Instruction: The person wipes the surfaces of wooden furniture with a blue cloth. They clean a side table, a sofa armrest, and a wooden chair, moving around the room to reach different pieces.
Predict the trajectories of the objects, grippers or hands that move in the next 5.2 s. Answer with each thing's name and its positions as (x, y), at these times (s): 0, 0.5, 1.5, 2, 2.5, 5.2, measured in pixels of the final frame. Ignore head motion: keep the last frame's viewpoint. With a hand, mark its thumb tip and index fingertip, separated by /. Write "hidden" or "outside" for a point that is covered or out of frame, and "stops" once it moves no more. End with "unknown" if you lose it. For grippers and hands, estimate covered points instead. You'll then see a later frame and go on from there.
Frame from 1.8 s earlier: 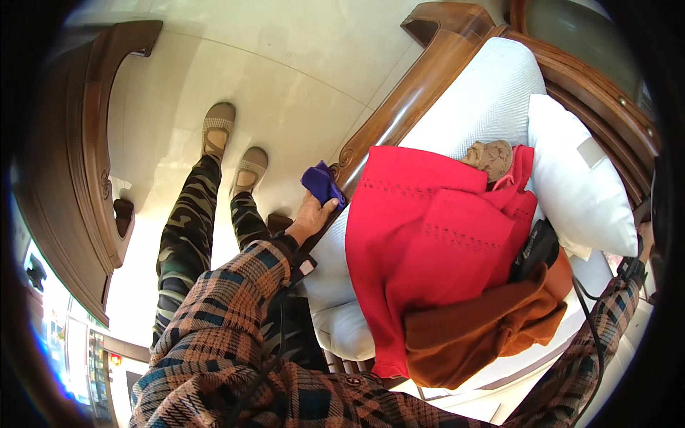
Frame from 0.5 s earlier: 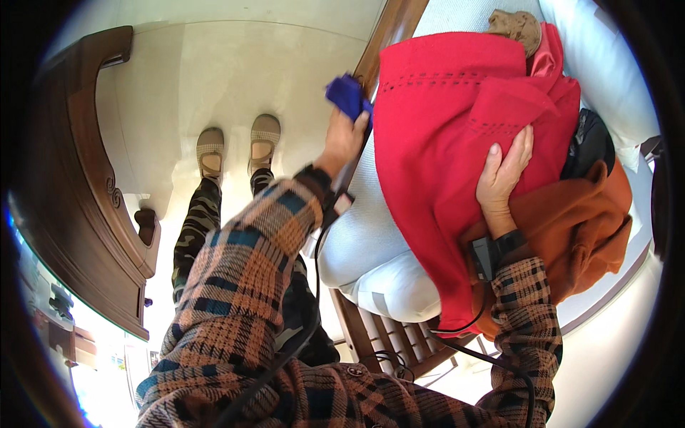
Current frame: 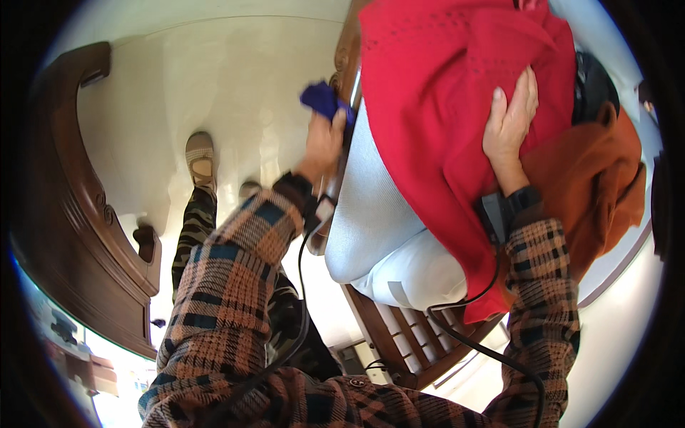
blue cleaning cloth: (323, 101) (307, 202) (310, 203) (312, 227) (295, 203) (331, 244)
left hand: (342, 113)/(330, 98) (327, 210)/(312, 194) (327, 212)/(316, 196) (326, 236)/(314, 222) (303, 210)/(301, 204) (333, 255)/(335, 250)
right hand: (495, 87)/(522, 65) (502, 68)/(527, 47) (519, 59)/(543, 40) (551, 61)/(558, 38) unknown

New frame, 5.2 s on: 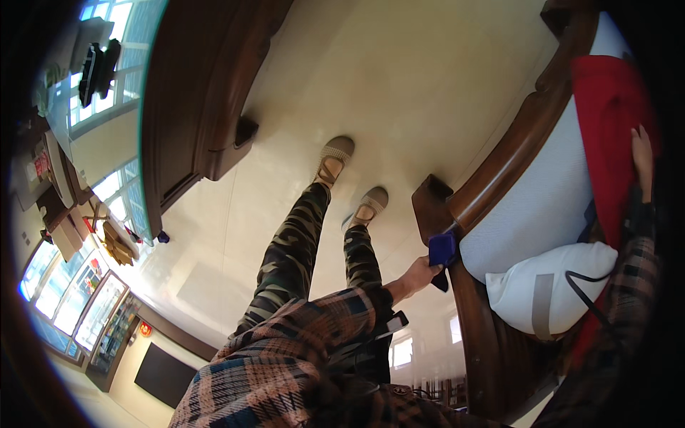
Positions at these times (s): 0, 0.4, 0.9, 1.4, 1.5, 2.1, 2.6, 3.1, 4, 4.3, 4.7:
blue cleaning cloth: (442, 253) (384, 232) (355, 258) (366, 320) (374, 335) (404, 349) (356, 357) (319, 360) (211, 336) (139, 305) (123, 287)
left hand: (439, 264)/(440, 262) (383, 248)/(380, 245) (357, 262)/(365, 259) (360, 312)/(358, 307) (334, 286)/(340, 279) (223, 295)/(227, 290) (179, 286)/(180, 279) (199, 322)/(203, 319) (137, 294)/(138, 289) (148, 305)/(150, 303) (125, 297)/(127, 295)
right hand: (634, 122)/(641, 117) (464, 106)/(470, 99) (356, 277)/(365, 253) (367, 329)/(371, 302) (377, 342)/(378, 314) (408, 356)/(405, 336) (353, 369)/(357, 355) (320, 367)/(321, 353) (210, 340)/(214, 334) (133, 302)/(141, 301) (120, 283)/(122, 282)

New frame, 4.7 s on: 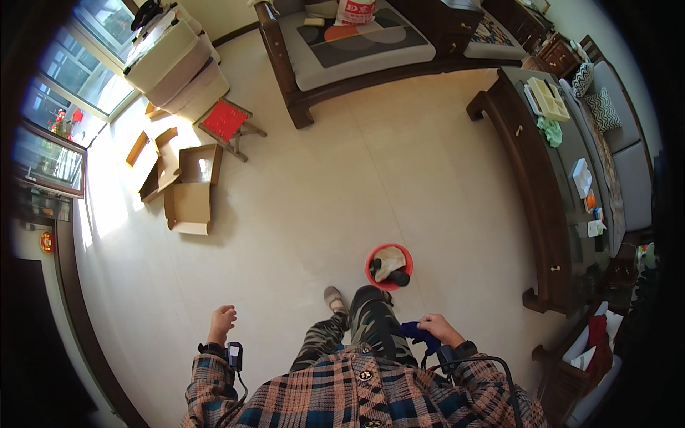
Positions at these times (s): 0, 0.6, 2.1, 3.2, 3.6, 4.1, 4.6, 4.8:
blue cleaning cloth: (420, 335) (335, 104) (371, 258) (315, 397) (324, 410) outside outside outside
folding stool with red woven seat: (225, 120) (225, 120) (225, 114) (314, 190) (394, 264) (494, 342) (500, 383) (500, 392)
crumpled white tissue: (260, 3) (260, 3) (385, 247) (396, 265) (396, 265) hidden hidden hidden
left hand: (233, 310)/(235, 307) (217, 230)/(220, 233) (216, 132)/(213, 140) (265, 189)/(268, 182) (349, 256)/(352, 245) (482, 334)/(479, 328) (503, 374)/(503, 364) (503, 384)/(504, 376)
right hand: (418, 326)/(419, 326) (326, 90)/(325, 90) (382, 247)/(388, 247) (330, 390)/(332, 389) (336, 406)/(335, 404) outside outside outside

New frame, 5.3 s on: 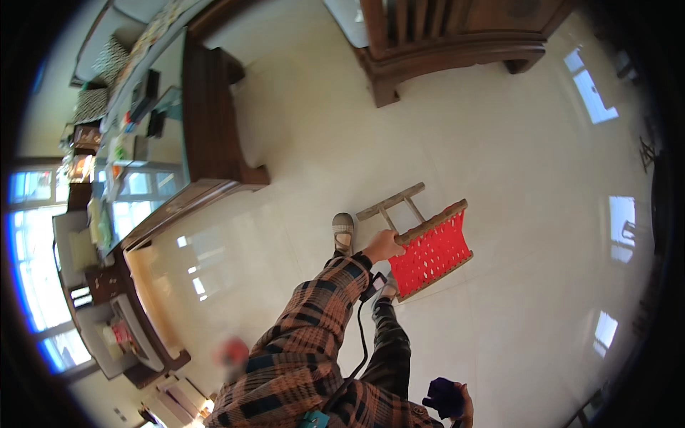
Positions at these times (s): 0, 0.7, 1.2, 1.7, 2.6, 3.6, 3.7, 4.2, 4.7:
blue cleaning cloth: (443, 397) (408, 258) (362, 185) (386, 130) (339, 115) (324, 56) (344, 56) (355, 75) (356, 82)
folding stool with red woven seat: (429, 253) (416, 228) (416, 228) (416, 228) (414, 209) (389, 161) stops
left hand: (402, 252)/(396, 245) (382, 240)/(394, 233) (325, 181)/(345, 177) (380, 128)/(386, 126) (331, 117)/(338, 115) (321, 55)/(325, 55) (348, 61)/(343, 59) (365, 79)/(359, 76) (362, 82)/(357, 83)
right hand: (468, 383)/(443, 380) (416, 254)/(416, 245) (354, 179)/(354, 173) (445, 131)/(442, 132) (401, 204)/(398, 203) (367, 121)/(362, 121) (378, 115)/(373, 114) (471, 92)/(472, 82) (468, 85)/(471, 78)

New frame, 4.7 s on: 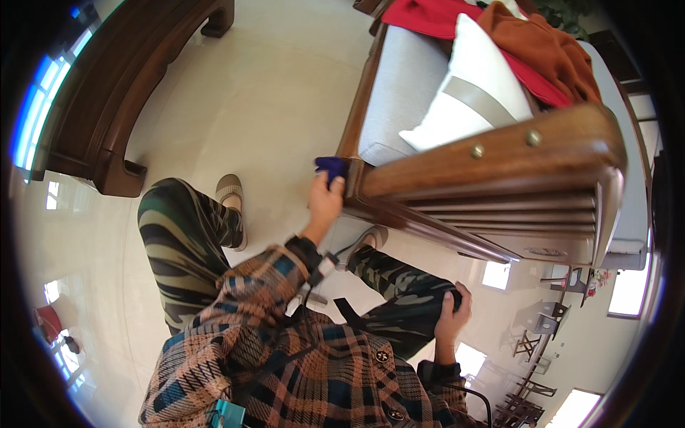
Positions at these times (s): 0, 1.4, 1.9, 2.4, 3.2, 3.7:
blue cleaning cloth: (332, 169) (369, 87) (308, 206) (336, 172) (322, 201) (351, 195)
left hand: (338, 178)/(331, 170) (375, 100)/(372, 87) (313, 203)/(311, 196) (341, 193)/(339, 174) (318, 196)/(321, 184) (357, 192)/(354, 185)

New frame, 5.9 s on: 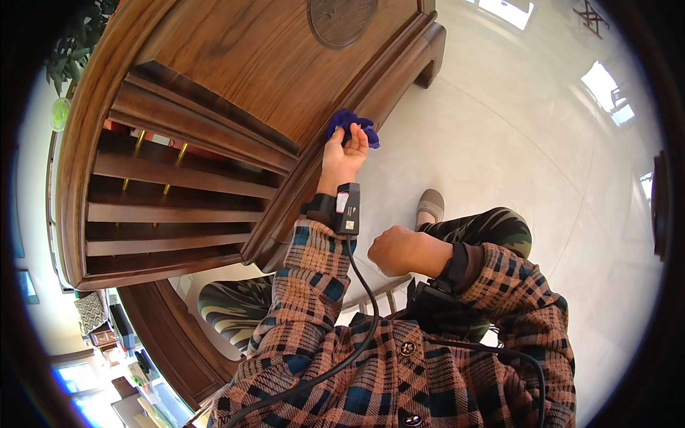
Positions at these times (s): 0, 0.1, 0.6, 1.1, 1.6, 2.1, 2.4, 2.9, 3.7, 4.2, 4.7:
blue cleaning cloth: (351, 126) (350, 127) (277, 239) (269, 230) (344, 122) (301, 181) (256, 242) (327, 145) (273, 248) (294, 216) (294, 252)
left hand: (334, 131)/(345, 130) (335, 131)/(347, 130) (249, 249)/(257, 244) (239, 246)/(253, 234) (326, 126)/(345, 117) (273, 196)/(289, 188) (237, 247)/(245, 238) (304, 154)/(324, 146) (257, 260)/(263, 250) (281, 219)/(288, 211) (271, 252)/(281, 243)
right hand: (385, 264)/(387, 261) (383, 263)/(383, 261) (376, 270)/(376, 269) (384, 266)/(380, 265) (380, 266)/(377, 265) stops

